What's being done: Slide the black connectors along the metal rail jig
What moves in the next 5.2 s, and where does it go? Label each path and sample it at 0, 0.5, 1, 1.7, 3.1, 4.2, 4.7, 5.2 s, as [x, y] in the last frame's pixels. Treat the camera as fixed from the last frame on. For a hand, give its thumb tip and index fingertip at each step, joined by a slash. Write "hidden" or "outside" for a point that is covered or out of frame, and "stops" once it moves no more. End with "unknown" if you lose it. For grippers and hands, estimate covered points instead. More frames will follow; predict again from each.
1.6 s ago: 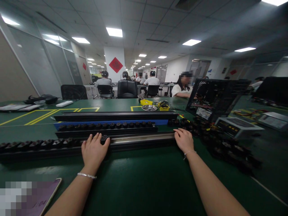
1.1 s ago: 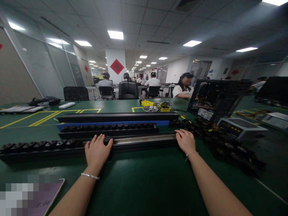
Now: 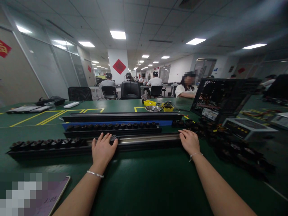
black connector: [113, 140] [120, 140] [127, 140] [136, 139] [143, 138] [151, 138] [155, 137] [159, 135]
left hand: [116, 140]/[112, 135] [123, 142]/[118, 135] [130, 146]/[124, 137] [134, 149]/[134, 140] [134, 153]/[137, 139] [133, 151]/[136, 139] unknown
right hand: [181, 134]/[178, 132] [181, 133]/[178, 132] [181, 133]/[178, 132] [181, 133]/[178, 132] [140, 138]/[143, 135] [149, 138]/[151, 134] [153, 138]/[153, 134] [157, 137]/[159, 131]

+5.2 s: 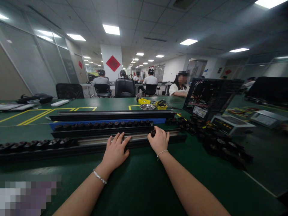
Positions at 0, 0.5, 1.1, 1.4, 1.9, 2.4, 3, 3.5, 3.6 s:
black connector: [153, 133] [160, 132] [171, 130] [173, 130] [178, 130] [181, 130] [184, 130] [188, 130] [189, 130]
right hand: [151, 134]/[153, 128] [158, 133]/[160, 127] [168, 132]/[172, 126] [170, 132]/[174, 127] [175, 131]/[178, 127] [177, 131]/[181, 127] [181, 131]/[184, 128] [184, 131]/[186, 128] [184, 131]/[186, 128]

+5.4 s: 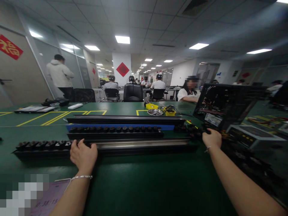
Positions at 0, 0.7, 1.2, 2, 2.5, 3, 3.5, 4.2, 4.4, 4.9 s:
black connector: [87, 145] [84, 144] [90, 144] [99, 143] [101, 143] [107, 143] [110, 143] [116, 143] [117, 143] [122, 144]
left hand: [92, 142]/[83, 139] [88, 144]/[80, 140] [95, 141]/[85, 139] [103, 142]/[95, 138] [106, 142]/[98, 138] [110, 142]/[103, 138] [114, 142]/[107, 139] [120, 144]/[113, 138] [121, 145]/[114, 138] [125, 147]/[119, 139]
right hand: [205, 133]/[206, 129] [181, 140]/[176, 138] stops

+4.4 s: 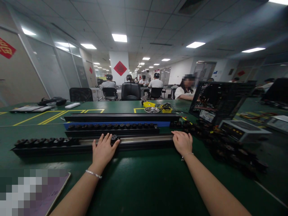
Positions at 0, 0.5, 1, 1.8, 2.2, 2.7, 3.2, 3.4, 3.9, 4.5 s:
black connector: [114, 139] [119, 139] [123, 139] [126, 139] [129, 139] [132, 138] [136, 138] [137, 138] [139, 138] [141, 137]
left hand: [118, 141]/[112, 135] [122, 143]/[116, 135] [126, 144]/[120, 136] [127, 144]/[124, 137] [128, 144]/[127, 138] [129, 145]/[130, 140] [132, 147]/[133, 140] [132, 148]/[134, 140] [133, 150]/[135, 140] [132, 151]/[136, 139]
right hand: [175, 135]/[171, 133] [176, 135]/[171, 133] [176, 135]/[171, 133] [176, 135]/[171, 133] [175, 135]/[171, 133] [175, 135]/[171, 133] [176, 135]/[171, 133] [175, 135]/[171, 133] [170, 135]/[167, 131] [138, 138]/[139, 134]

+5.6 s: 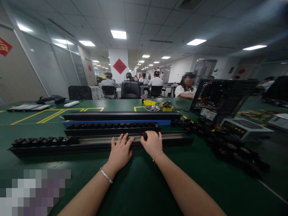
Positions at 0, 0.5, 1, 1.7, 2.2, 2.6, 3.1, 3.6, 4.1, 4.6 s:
black connector: [145, 136] [146, 135] [149, 135] [151, 134] [155, 134] [156, 133] [158, 133] [159, 133] [161, 133] [163, 133]
right hand: [143, 136]/[144, 135] [143, 136]/[144, 131] [147, 136]/[148, 133] [150, 136]/[152, 129] [153, 136]/[155, 129] [154, 136]/[156, 129] [157, 136]/[157, 129] [157, 136]/[159, 128] [160, 136]/[160, 128] [162, 136]/[163, 129]

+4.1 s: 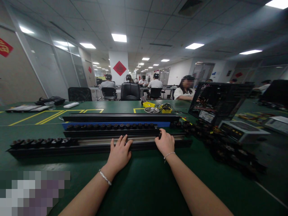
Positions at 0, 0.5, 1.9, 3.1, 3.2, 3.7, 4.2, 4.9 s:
black connector: [160, 135] [162, 134] [168, 135] [172, 135] [173, 135] [176, 135] [177, 135] [180, 135]
right hand: [159, 138]/[160, 130] [161, 138]/[162, 130] [167, 137]/[167, 130] [170, 137]/[172, 132] [170, 136]/[173, 131] [174, 137]/[175, 134] [174, 137]/[175, 134] [178, 136]/[179, 133]

